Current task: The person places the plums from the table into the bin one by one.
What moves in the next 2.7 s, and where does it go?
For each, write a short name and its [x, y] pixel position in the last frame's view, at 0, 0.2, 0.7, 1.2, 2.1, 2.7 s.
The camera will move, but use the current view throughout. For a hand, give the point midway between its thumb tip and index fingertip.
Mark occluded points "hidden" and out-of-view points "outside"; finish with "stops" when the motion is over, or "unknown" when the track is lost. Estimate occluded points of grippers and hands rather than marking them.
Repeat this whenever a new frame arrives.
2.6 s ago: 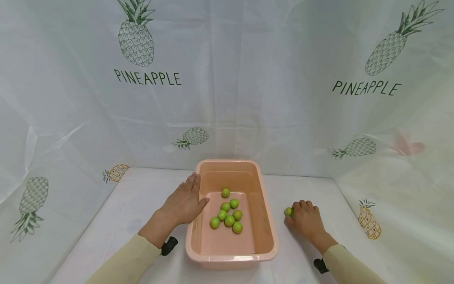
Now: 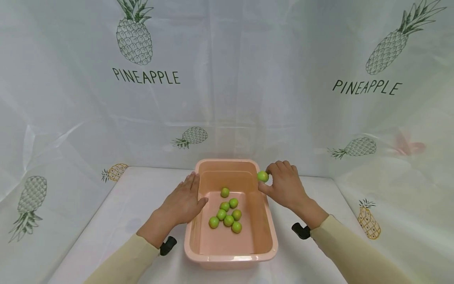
green plum: [262, 177] [252, 183] [242, 183] [237, 178] [231, 192] [231, 192]
right hand: [267, 182] [256, 187] [245, 187] [241, 182] [249, 179] [257, 196]

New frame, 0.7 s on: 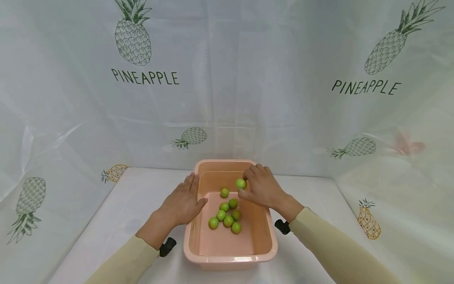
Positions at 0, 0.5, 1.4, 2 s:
green plum: [241, 184] [237, 178] [231, 193] [231, 193]
right hand: [245, 188] [241, 182] [248, 180] [257, 196]

